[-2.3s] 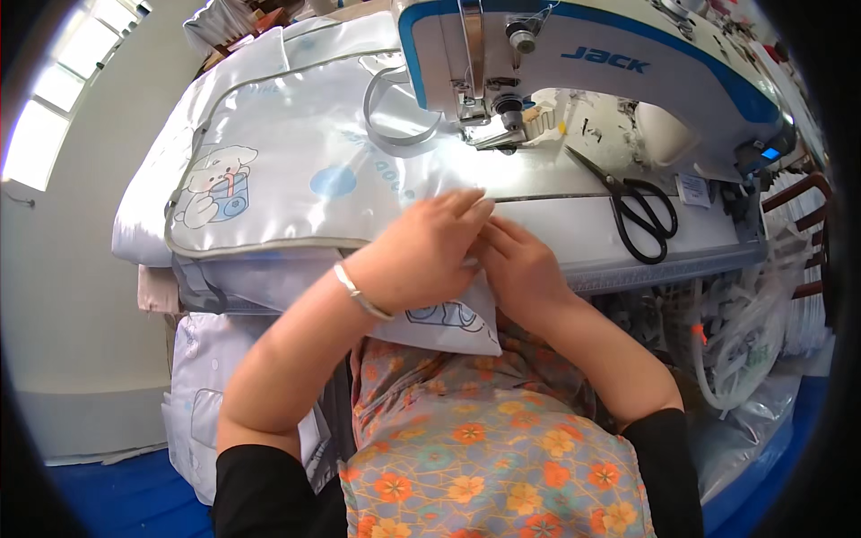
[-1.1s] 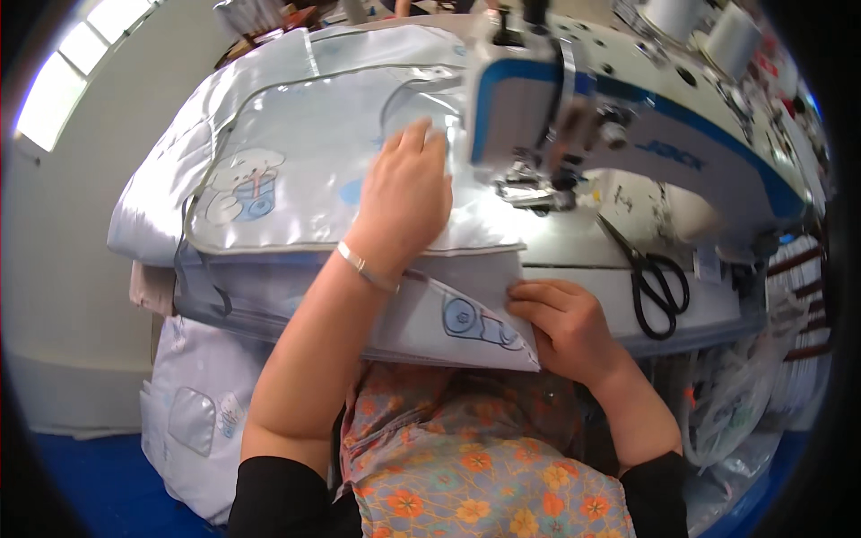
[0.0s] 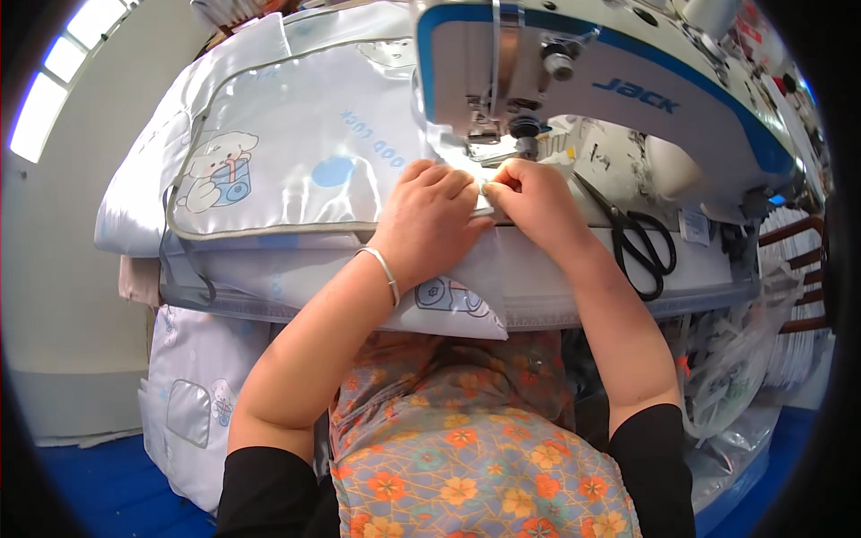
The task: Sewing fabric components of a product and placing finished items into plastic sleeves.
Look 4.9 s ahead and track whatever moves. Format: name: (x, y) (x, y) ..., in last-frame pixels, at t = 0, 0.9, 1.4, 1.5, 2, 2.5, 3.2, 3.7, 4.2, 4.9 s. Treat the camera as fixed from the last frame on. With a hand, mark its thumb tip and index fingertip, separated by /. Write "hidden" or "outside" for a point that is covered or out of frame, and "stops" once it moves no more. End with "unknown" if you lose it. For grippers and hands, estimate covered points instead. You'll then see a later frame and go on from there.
white printed fabric cover with grey trim: (330, 195) (336, 188) (332, 172) (332, 170) (330, 158) (323, 180) (302, 153) (299, 168) (288, 152) (246, 156)
left hand: (472, 213)/(474, 198) (461, 217)/(471, 193) (447, 202)/(463, 182) (447, 206)/(463, 186) (444, 191)/(455, 172) (369, 342)/(394, 311) (346, 245)/(370, 213) (412, 278)/(414, 258) (452, 208)/(453, 208) (282, 246)/(291, 236)
right hand: (496, 187)/(500, 192) (497, 202)/(481, 185) (496, 201)/(482, 177) (496, 204)/(480, 182) (492, 210)/(477, 189) (497, 238)/(482, 223) (487, 228)/(466, 204) (481, 217)/(465, 187) (485, 210)/(470, 192) (430, 252)/(410, 220)

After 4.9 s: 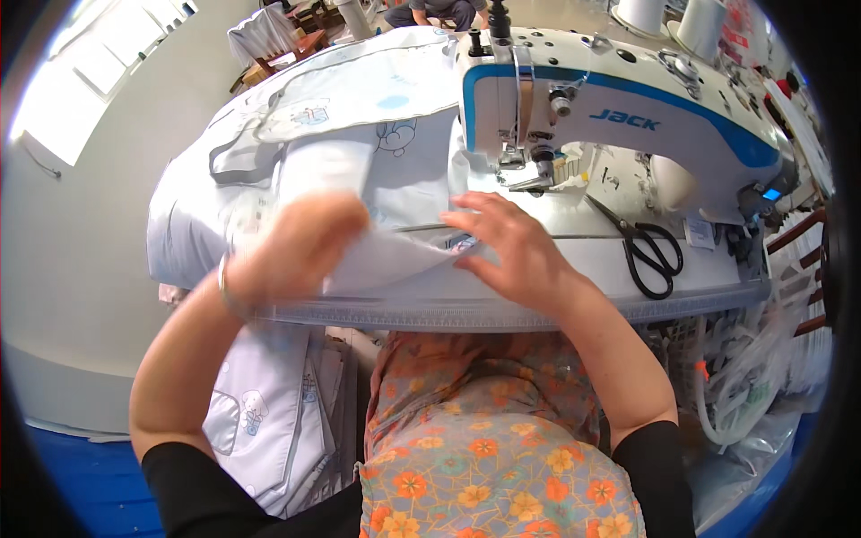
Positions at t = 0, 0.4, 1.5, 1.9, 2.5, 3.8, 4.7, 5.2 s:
white printed fabric cover with grey trim: (323, 168) (340, 225) (376, 198) (380, 188) (375, 179) (369, 249) (371, 263) (365, 253)
left hand: (352, 243)/(360, 234) (510, 322)/(509, 308) (488, 243)/(486, 231) (468, 214)/(478, 197) (443, 186)/(456, 177) (296, 402)/(302, 369) (237, 335)/(232, 311) (230, 273)/(230, 252)
right hand: (471, 258)/(456, 229) (493, 360)/(481, 349) (545, 304)/(537, 289) (527, 291)/(517, 279) (498, 263)/(494, 248) (493, 427)/(467, 399) (508, 400)/(490, 392) (494, 365)/(477, 345)

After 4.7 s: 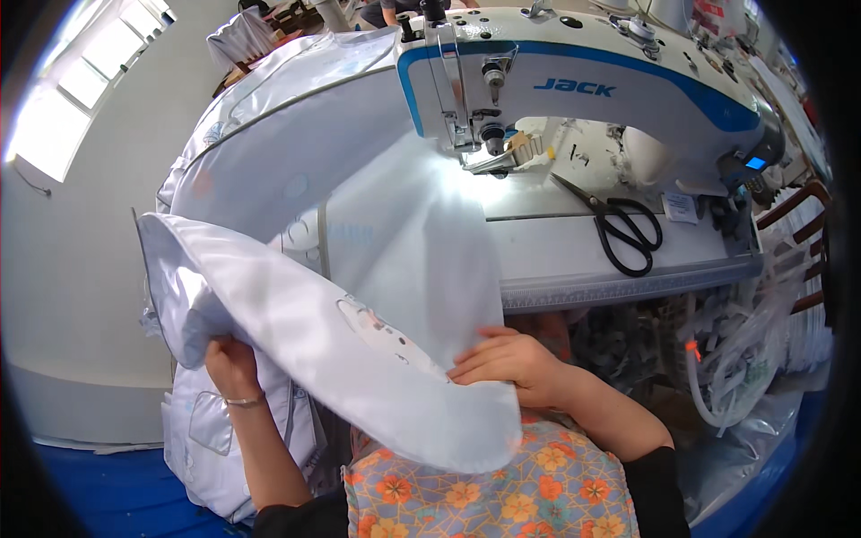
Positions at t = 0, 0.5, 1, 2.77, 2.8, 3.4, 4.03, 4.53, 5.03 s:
white printed fabric cover with grey trim: (343, 256) (337, 247) (335, 239) (315, 246) (314, 250) (322, 234) stops
short grey strap with black buckle: hidden hidden hidden (711, 356) (714, 347) (499, 270) (494, 278) (477, 271) (474, 272)
left hand: (222, 334)/(217, 312) (212, 275)/(212, 254) (315, 318)/(284, 303) (409, 187)/(414, 192) (414, 189)/(419, 194) (497, 237)/(513, 249) (486, 310)/(473, 305) (471, 284)/(457, 284) (475, 255)/(475, 249)
right hand: (481, 387)/(462, 379) (465, 351)/(446, 332) (465, 337)/(444, 316) (721, 351)/(718, 352) (726, 348)/(721, 350) (538, 240)/(534, 237) (514, 267)/(515, 270) (498, 252)/(503, 255) (497, 241)/(504, 238)

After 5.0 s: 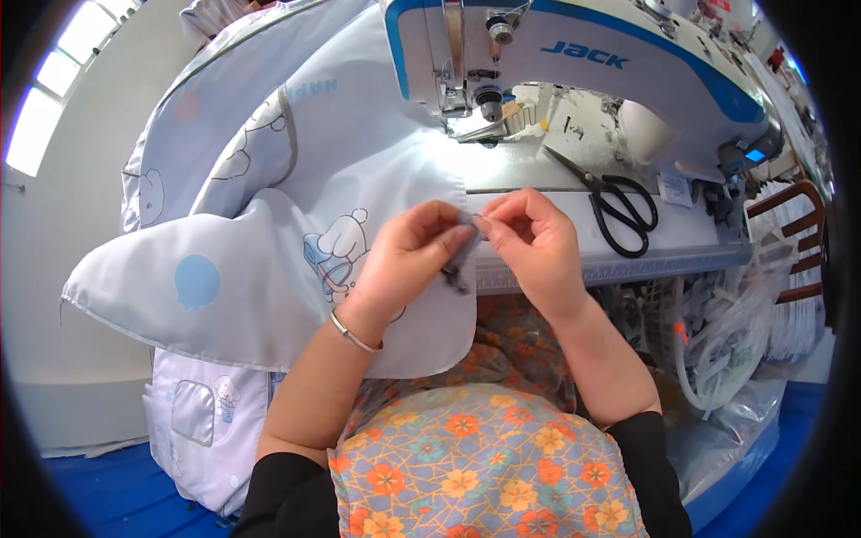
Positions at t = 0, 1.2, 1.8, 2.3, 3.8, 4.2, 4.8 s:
white printed fabric cover with grey trim: (296, 208) (296, 208) (296, 208) (290, 206) (292, 200) (277, 191) (285, 198)
short grey strap with black buckle: (461, 250) (442, 217) (447, 234) (442, 140) hidden (412, 132) (414, 134)
small white care label: (675, 190) (675, 190) (675, 190) (675, 190) (668, 191) (669, 192) (453, 161)
left hand: (462, 231)/(463, 224) (440, 204)/(442, 208) (446, 207)/(453, 215) (434, 162)/(442, 151) (425, 172)/(443, 149) (426, 174)/(438, 155) (436, 164)/(437, 152)
right hand: (487, 217)/(496, 214) (483, 149)/(501, 139) (466, 208)/(470, 205) (461, 150)/(474, 152) (679, 196)/(683, 195) (678, 196)/(680, 195) (477, 174)/(467, 165)

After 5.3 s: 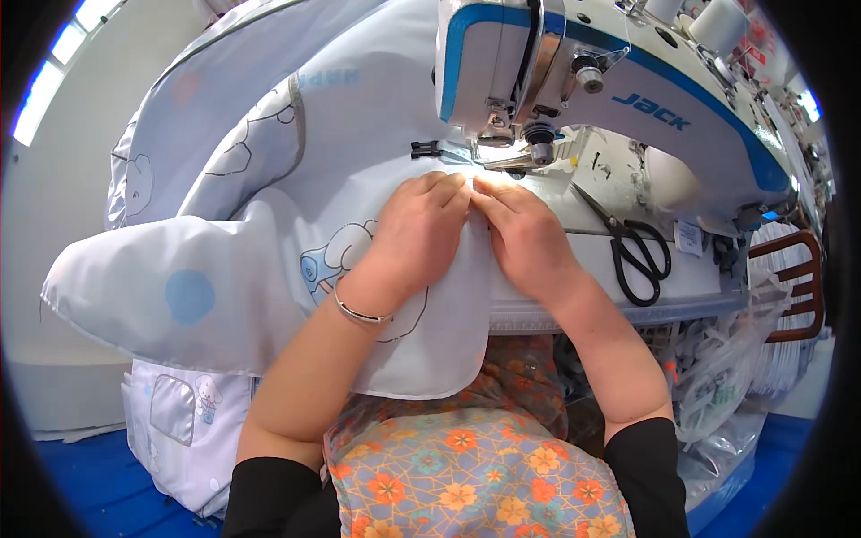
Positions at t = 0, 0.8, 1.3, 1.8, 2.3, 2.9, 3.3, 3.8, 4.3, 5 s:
white printed fabric cover with grey trim: (289, 208) (293, 191) (289, 168) (280, 143) (282, 233) (293, 206) (287, 193) (315, 299) (306, 252) (311, 214)
short grey strap with black buckle: (437, 151) (427, 127) (420, 88) (408, 44) hidden hidden hidden hidden hidden hidden
small white care label: (464, 178) (449, 149) (435, 107) (420, 64) hidden hidden hidden hidden hidden hidden
left hand: (461, 210)/(472, 189) (452, 225)/(459, 186) (303, 292)/(335, 259) (295, 242)/(319, 209) (383, 354)/(380, 336) (454, 264)/(457, 250) (212, 386)/(212, 350) (462, 510)/(456, 482) (451, 247)/(465, 199) (456, 236)/(469, 189)
right hand: (493, 220)/(475, 193) (498, 215)/(478, 189) (498, 221)/(476, 199) (483, 222)/(471, 196) (483, 224)/(468, 189) (490, 226)/(476, 211) (476, 217)/(467, 207) (459, 473)/(444, 466) (463, 439)/(446, 433) (476, 362)/(450, 354)

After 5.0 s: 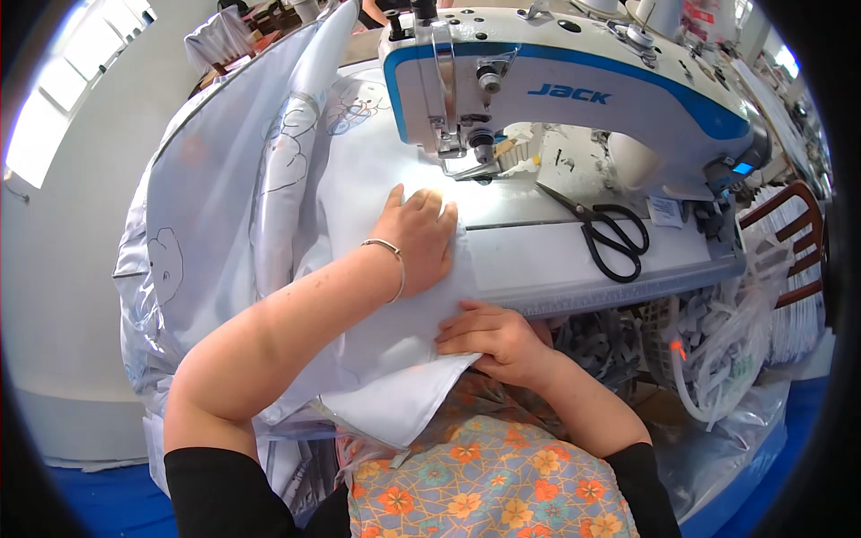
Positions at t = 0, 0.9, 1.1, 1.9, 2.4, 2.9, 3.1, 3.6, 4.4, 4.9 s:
white printed fabric cover with grey trim: (309, 235) (300, 193) (293, 181) (301, 191) (290, 163) (269, 163) (275, 171) (280, 185) (280, 184) (268, 182)
left hand: (439, 244)/(447, 202) (417, 252)/(433, 224) (406, 240)/(424, 223) (429, 260)/(451, 219) (426, 229)/(445, 208) (417, 205)/(437, 203) (423, 216)/(440, 201) (443, 224)/(449, 202) (444, 223)/(448, 196) (356, 212)/(368, 176)
right hand: (470, 357)/(442, 349) (455, 285)/(428, 268) (447, 278)/(418, 246) (439, 339)/(429, 327) (432, 264)/(423, 252) (308, 353)/(273, 334) (366, 385)/(340, 367) (414, 398)/(404, 384) (434, 355)/(428, 343) (450, 310)/(435, 301)

